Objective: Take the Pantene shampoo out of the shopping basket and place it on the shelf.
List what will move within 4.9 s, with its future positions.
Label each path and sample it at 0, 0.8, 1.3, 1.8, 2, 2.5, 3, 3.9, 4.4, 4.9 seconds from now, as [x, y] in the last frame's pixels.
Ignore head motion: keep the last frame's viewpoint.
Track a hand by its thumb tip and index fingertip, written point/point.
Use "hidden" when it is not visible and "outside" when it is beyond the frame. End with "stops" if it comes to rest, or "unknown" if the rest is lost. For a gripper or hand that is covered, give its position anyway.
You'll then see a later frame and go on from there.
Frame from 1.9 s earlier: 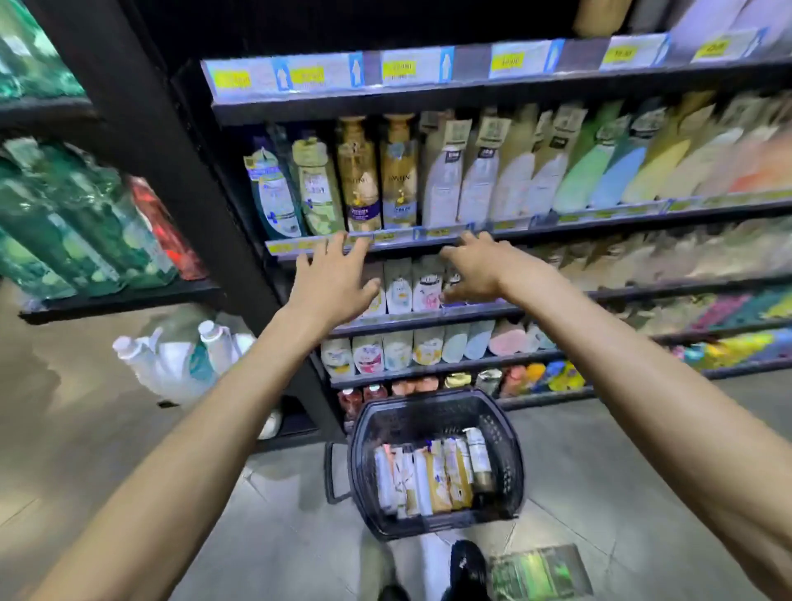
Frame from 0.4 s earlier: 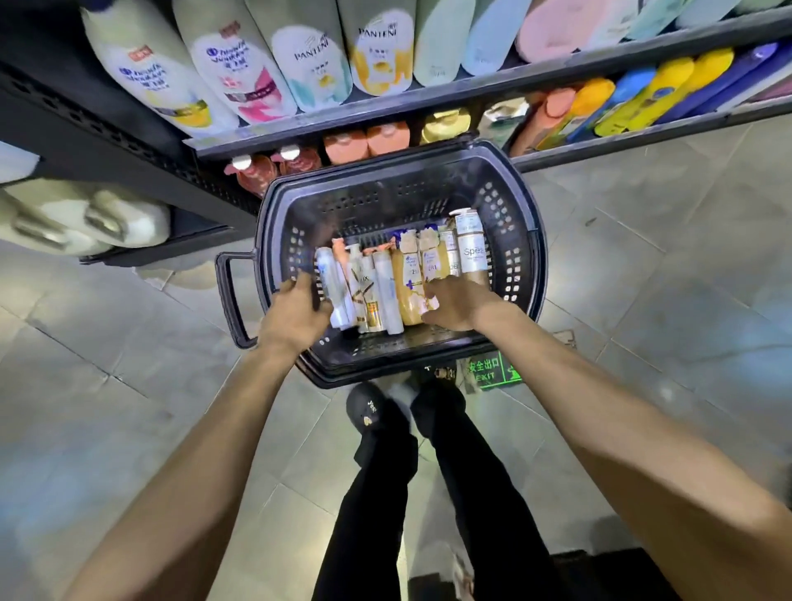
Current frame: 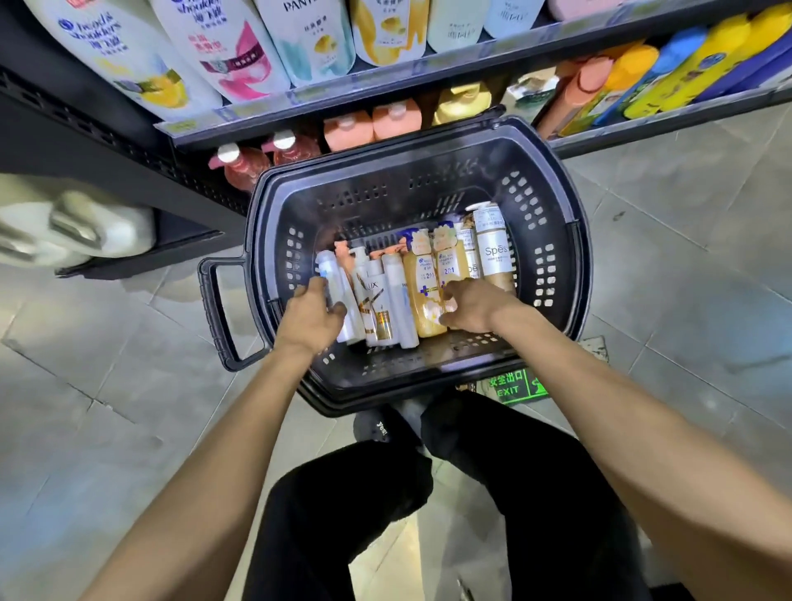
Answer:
white Pantene bottle with blue label: [340, 297] [342, 299] [336, 296] [339, 279] [346, 272] [344, 278] [340, 278] [234, 289] hidden hidden
white Pantene bottle with blue label: [400, 300] [400, 300] [400, 300] [405, 308] [403, 307] [402, 308] [393, 309] [364, 267] hidden hidden
left hand: [338, 305]/[325, 286] [348, 289]/[327, 286] [337, 288]/[331, 287] [341, 272]/[337, 270] [345, 263]/[351, 259] [345, 263]/[353, 261] [340, 264]/[348, 262] [221, 249]/[262, 254] unknown
right hand: [440, 314]/[443, 292] [368, 250]/[373, 237] [379, 246]/[382, 232] [393, 274]/[387, 244] [400, 289]/[394, 267] [385, 294]/[387, 266] [373, 291]/[385, 267] [374, 227]/[380, 203] unknown

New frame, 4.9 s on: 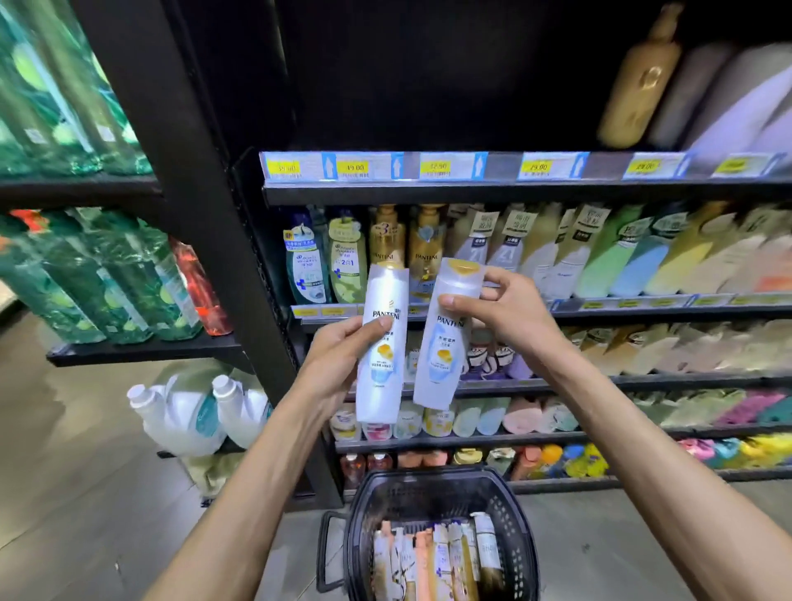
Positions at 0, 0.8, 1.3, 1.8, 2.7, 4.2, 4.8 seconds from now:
white Pantene bottle with blue label: [382, 343] [427, 43] outside outside outside outside outside
white Pantene bottle with blue label: [447, 333] outside outside outside outside outside outside
left hand: [391, 325]/[395, 331] [441, 2]/[428, 29] outside outside outside outside outside
right hand: [442, 301]/[449, 283] outside outside outside outside outside outside

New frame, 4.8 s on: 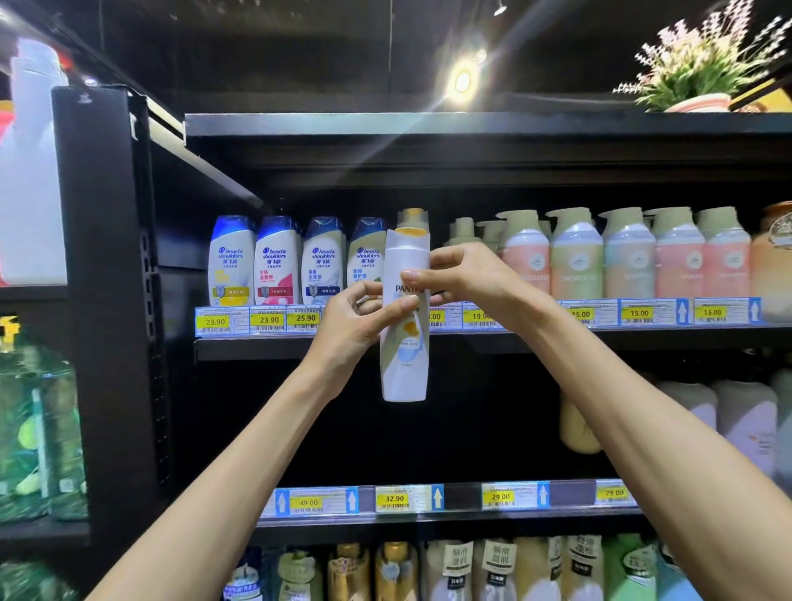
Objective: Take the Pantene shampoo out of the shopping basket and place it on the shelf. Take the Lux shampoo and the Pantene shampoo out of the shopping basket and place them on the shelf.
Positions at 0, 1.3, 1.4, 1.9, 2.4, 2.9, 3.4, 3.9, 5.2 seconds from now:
white Pantene bottle with blue label: [405, 316] [420, 255] [421, 255] [414, 254] [412, 254] [413, 254] [412, 254] [412, 254] hidden
left hand: [414, 303]/[402, 294] [373, 347]/[360, 298] [373, 346]/[359, 298] [373, 345]/[360, 298] [373, 346]/[360, 300] [374, 346]/[359, 299] [361, 347]/[361, 298] [305, 489]/[307, 426] outside
right hand: [404, 276]/[402, 275] [413, 236]/[427, 230] [412, 237]/[429, 231] [407, 238]/[424, 231] [406, 239]/[423, 230] [417, 245]/[437, 244] [451, 315]/[454, 283] [414, 475]/[415, 407] outside

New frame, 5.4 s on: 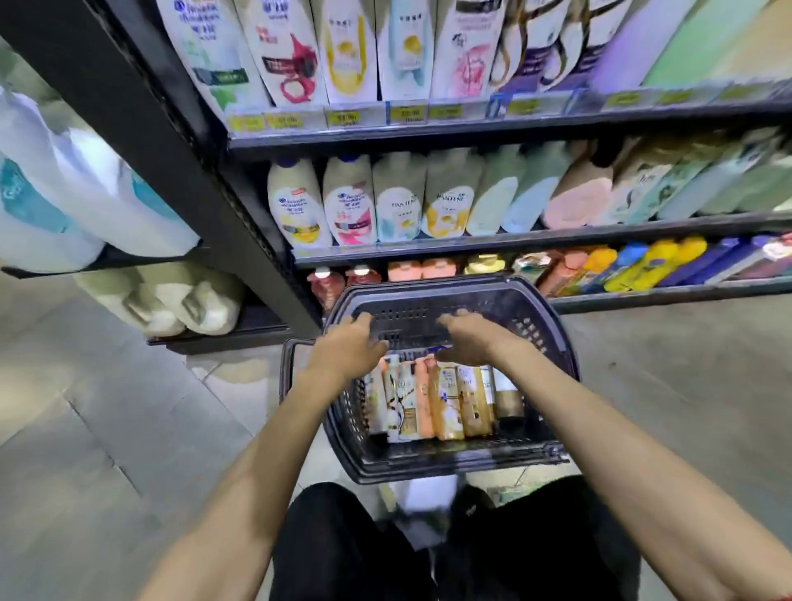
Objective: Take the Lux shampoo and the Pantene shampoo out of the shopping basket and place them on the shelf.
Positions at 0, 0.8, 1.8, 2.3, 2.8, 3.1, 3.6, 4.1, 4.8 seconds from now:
white and gold Lux bottle: [403, 399] [406, 405] [425, 390] [440, 383] [443, 380] [446, 377] [464, 368] [543, 306] hidden
white Pantene bottle with yellow label: [375, 399] [375, 399] [384, 399] [387, 398] [393, 399] [396, 398] [404, 382] [442, 304] hidden
left hand: [384, 342]/[367, 321] [386, 360]/[372, 344] [386, 382]/[370, 373] [385, 387]/[367, 383] [399, 393]/[381, 387] [405, 383]/[390, 385] [413, 362]/[410, 362] [430, 302]/[419, 297] unknown
right hand: [436, 353]/[443, 322] [402, 388]/[415, 377] [414, 383]/[427, 366] [432, 375]/[445, 362] [435, 371]/[446, 354] [438, 367]/[447, 351] [452, 358]/[457, 341] [516, 295]/[525, 258] unknown

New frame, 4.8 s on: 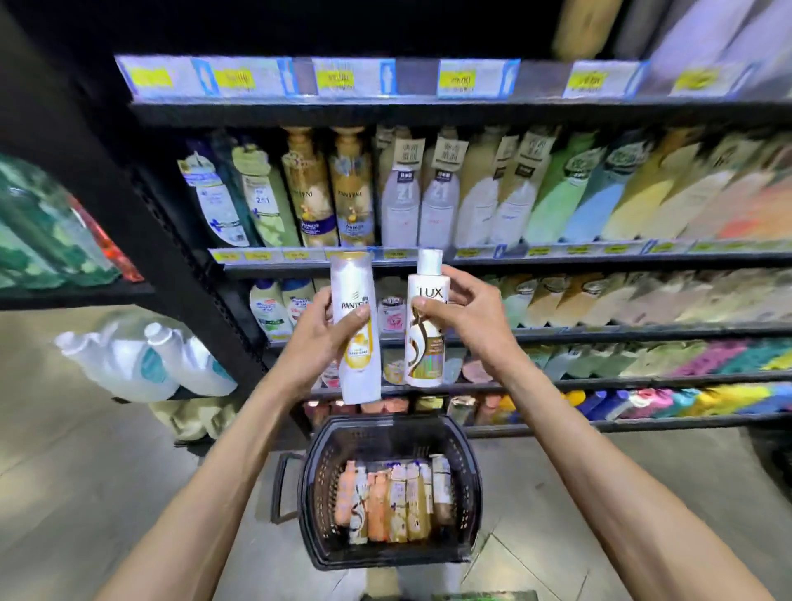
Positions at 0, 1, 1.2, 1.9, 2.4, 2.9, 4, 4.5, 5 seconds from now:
white and gold Lux bottle: [427, 320] outside outside outside outside outside outside outside outside
white Pantene bottle with yellow label: [355, 327] outside outside outside outside outside outside outside outside
left hand: [367, 308]/[358, 292] outside outside outside outside outside outside outside outside
right hand: [414, 307]/[423, 279] outside outside outside outside outside outside outside outside

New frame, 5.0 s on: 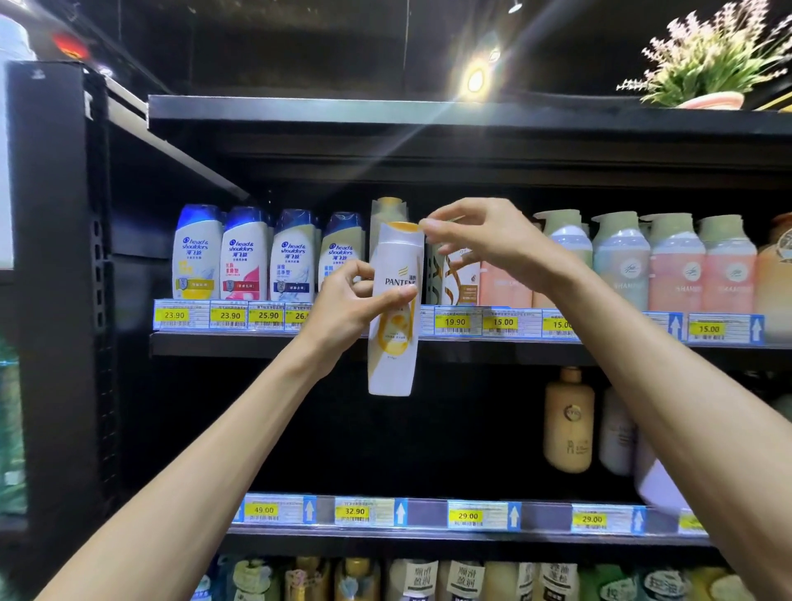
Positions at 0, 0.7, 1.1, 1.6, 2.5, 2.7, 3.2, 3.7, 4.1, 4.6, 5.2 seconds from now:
white Pantene bottle with yellow label: [395, 310] [426, 254] [437, 217] [434, 248] [425, 251] stops
left hand: [413, 288]/[388, 279] [391, 305]/[371, 283] [373, 328]/[356, 301] [373, 326]/[355, 298] [373, 326]/[354, 298] [373, 325]/[354, 297] [373, 325]/[354, 297] [373, 325]/[355, 298] [373, 325]/[355, 298] [374, 325]/[355, 298] [373, 329]/[359, 304]
right hand: [423, 226]/[428, 226] [427, 192]/[435, 192] [433, 168]/[442, 162] [420, 215]/[439, 213] [417, 224]/[429, 211] [421, 224]/[430, 203] [414, 214]/[427, 206] [416, 213]/[424, 205] [415, 215]/[426, 204] [419, 206]/[426, 202] [439, 234]/[449, 208]

